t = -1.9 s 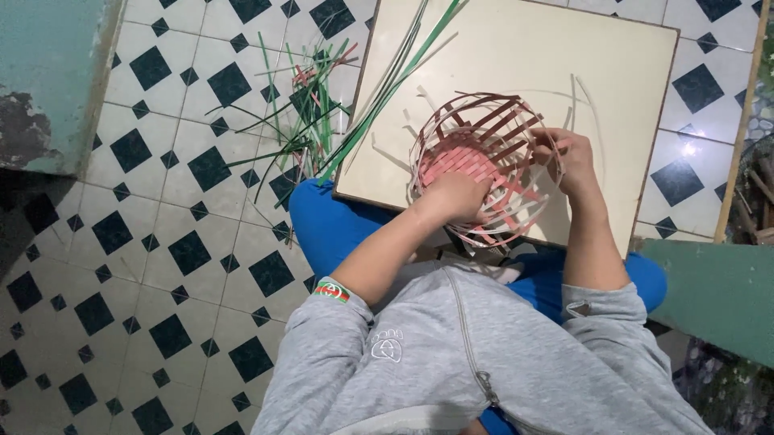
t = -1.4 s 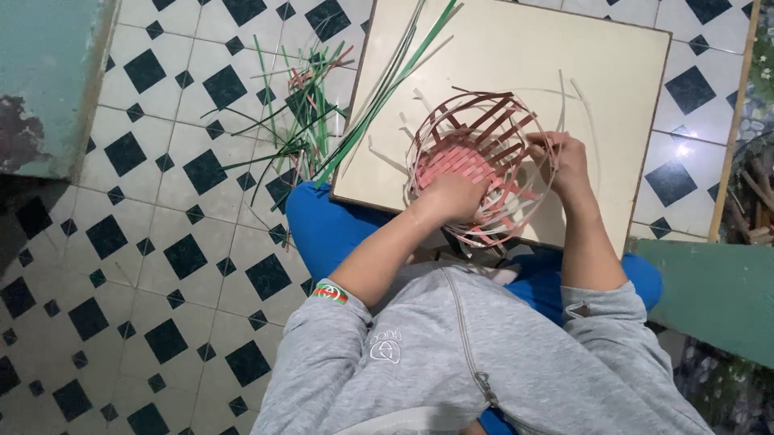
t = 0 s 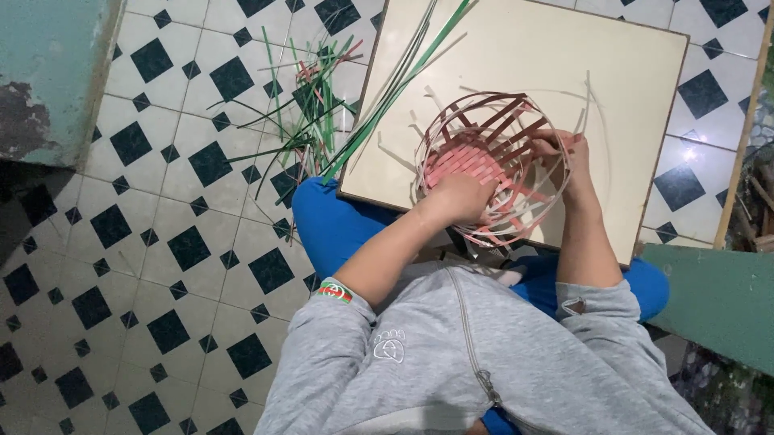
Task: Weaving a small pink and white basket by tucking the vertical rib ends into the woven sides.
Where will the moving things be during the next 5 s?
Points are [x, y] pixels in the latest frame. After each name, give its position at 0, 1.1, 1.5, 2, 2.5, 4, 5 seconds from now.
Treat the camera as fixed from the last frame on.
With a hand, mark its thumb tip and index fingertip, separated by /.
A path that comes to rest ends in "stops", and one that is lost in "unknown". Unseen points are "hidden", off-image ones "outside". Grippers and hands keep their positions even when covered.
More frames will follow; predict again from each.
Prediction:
left hand: [488, 226]/[492, 187] [495, 221]/[492, 205] [494, 220]/[491, 208] [495, 229]/[495, 204] [506, 215]/[500, 197] [493, 227]/[480, 210] [455, 92]/[465, 88]
right hand: [529, 139]/[529, 132] [521, 129]/[524, 128] [537, 142]/[540, 144] [520, 173]/[524, 170] [528, 157]/[528, 160] [532, 167]/[536, 157] [606, 206]/[592, 193]

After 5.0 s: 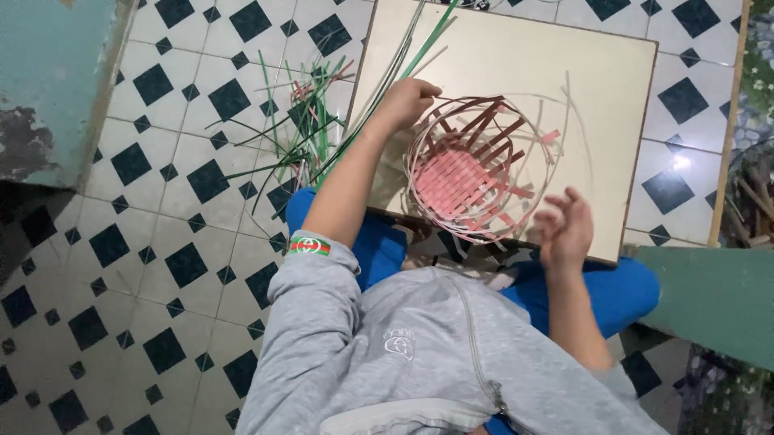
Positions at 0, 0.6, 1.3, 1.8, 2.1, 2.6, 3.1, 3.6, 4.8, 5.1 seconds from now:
left hand: [431, 98]/[441, 94] [422, 142]/[426, 137] [431, 122]/[432, 122] [424, 149]/[425, 147] [423, 160]/[426, 156] [417, 161]/[420, 141] [407, 154]/[412, 137] [413, 155]/[414, 138] [407, 164]/[414, 155] [408, 177]/[414, 165]
right hand: [581, 200]/[568, 190] [540, 177]/[553, 154] [539, 214]/[552, 205] [501, 209]/[524, 195] [496, 215]/[519, 200] [492, 223]/[521, 197] [491, 222]/[513, 198] [493, 218]/[514, 195] stops

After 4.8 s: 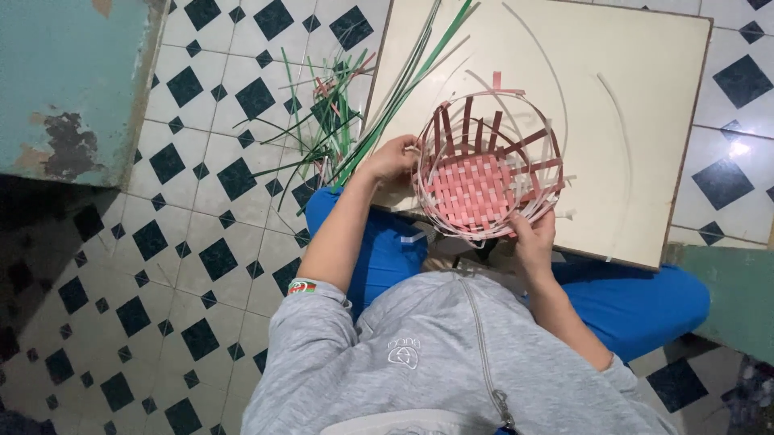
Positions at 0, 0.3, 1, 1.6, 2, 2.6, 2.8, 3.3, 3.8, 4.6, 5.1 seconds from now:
pink and white woven basket: [487, 167] [485, 167] [492, 168] [502, 159] [496, 165] [499, 165] [499, 165] [501, 166] [498, 170] [496, 188] [499, 186]
left hand: [419, 160]/[427, 150] [420, 173]/[426, 161] [425, 145]/[429, 122] [451, 151]/[437, 128] [421, 99]/[422, 92] [450, 111]/[443, 98] [450, 112]/[446, 96] [456, 108]/[452, 92] [451, 114]/[450, 96] [446, 123]/[451, 109] [448, 134]/[446, 116]
right hand: [513, 216]/[534, 193] [514, 214]/[533, 195] [495, 253]/[558, 214] [497, 228]/[555, 179] [572, 215]/[573, 205] [468, 206]/[461, 183] [470, 207]/[462, 187] [469, 214]/[460, 187] [469, 155]/[467, 111] [466, 140]/[463, 141] [457, 186]/[458, 163]

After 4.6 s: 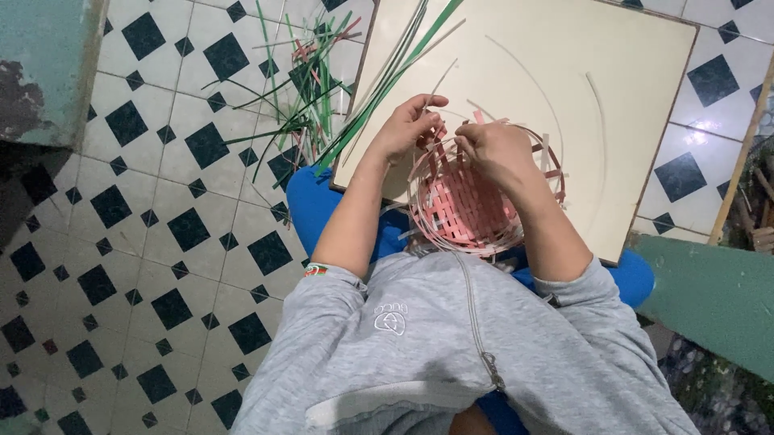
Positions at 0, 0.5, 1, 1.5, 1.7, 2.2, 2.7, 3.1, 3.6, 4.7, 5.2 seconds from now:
left hand: [440, 117]/[446, 102] [441, 129]/[440, 109] [442, 128]/[446, 123] [454, 146]/[457, 140] [447, 136]/[453, 126] [463, 137]/[453, 136] [458, 147]/[447, 134] [452, 146]/[446, 134] [456, 147]/[449, 143] [445, 140]/[450, 140] [447, 139]/[449, 136]
right hand: [459, 138]/[455, 137] [446, 183]/[448, 160] [450, 227]/[451, 194] stops

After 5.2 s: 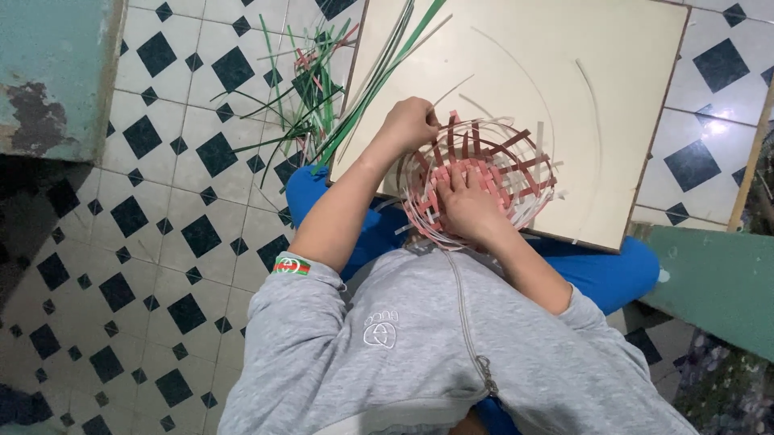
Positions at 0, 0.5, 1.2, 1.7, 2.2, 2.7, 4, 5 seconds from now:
left hand: [434, 133]/[437, 131] [451, 122]/[444, 108] [417, 141]/[404, 129] [404, 148]/[403, 141] [414, 144]/[411, 140] [418, 145]/[414, 142] [429, 155]/[430, 149] [445, 124]/[439, 118]

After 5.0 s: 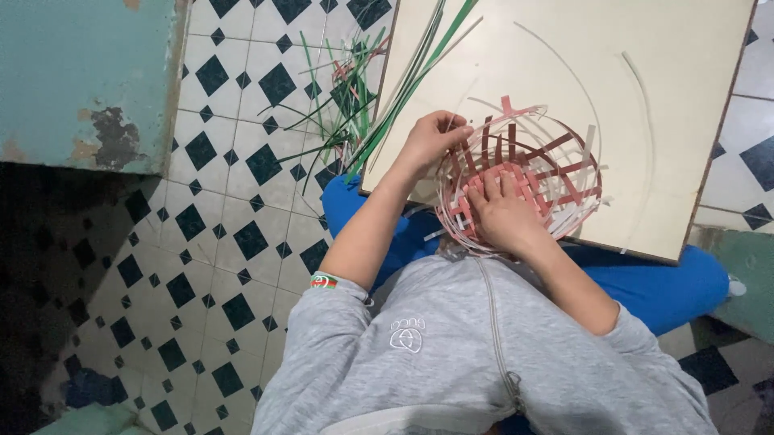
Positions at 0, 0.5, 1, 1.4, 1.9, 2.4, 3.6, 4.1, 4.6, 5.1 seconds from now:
pink and white woven basket: [519, 185] [519, 184] [513, 188] [513, 189] [515, 189] [515, 189] [522, 179] [537, 157] [531, 177] [528, 177]
left hand: [471, 131]/[464, 125] [470, 133]/[463, 125] [463, 137]/[463, 126] [460, 143]/[458, 113] [461, 135]/[474, 119] [470, 139]/[477, 132] [477, 188]/[481, 183] [465, 197]/[463, 198] [531, 237]/[508, 200] [536, 243]/[530, 197]
right hand: [481, 228]/[475, 191] [480, 227]/[473, 191] [480, 227]/[473, 191] [480, 230]/[473, 192] [479, 230]/[473, 192] [478, 229]/[473, 190] [647, 136]/[657, 113] [624, 145]/[623, 125] [625, 154]/[636, 142] [646, 141]/[641, 141]

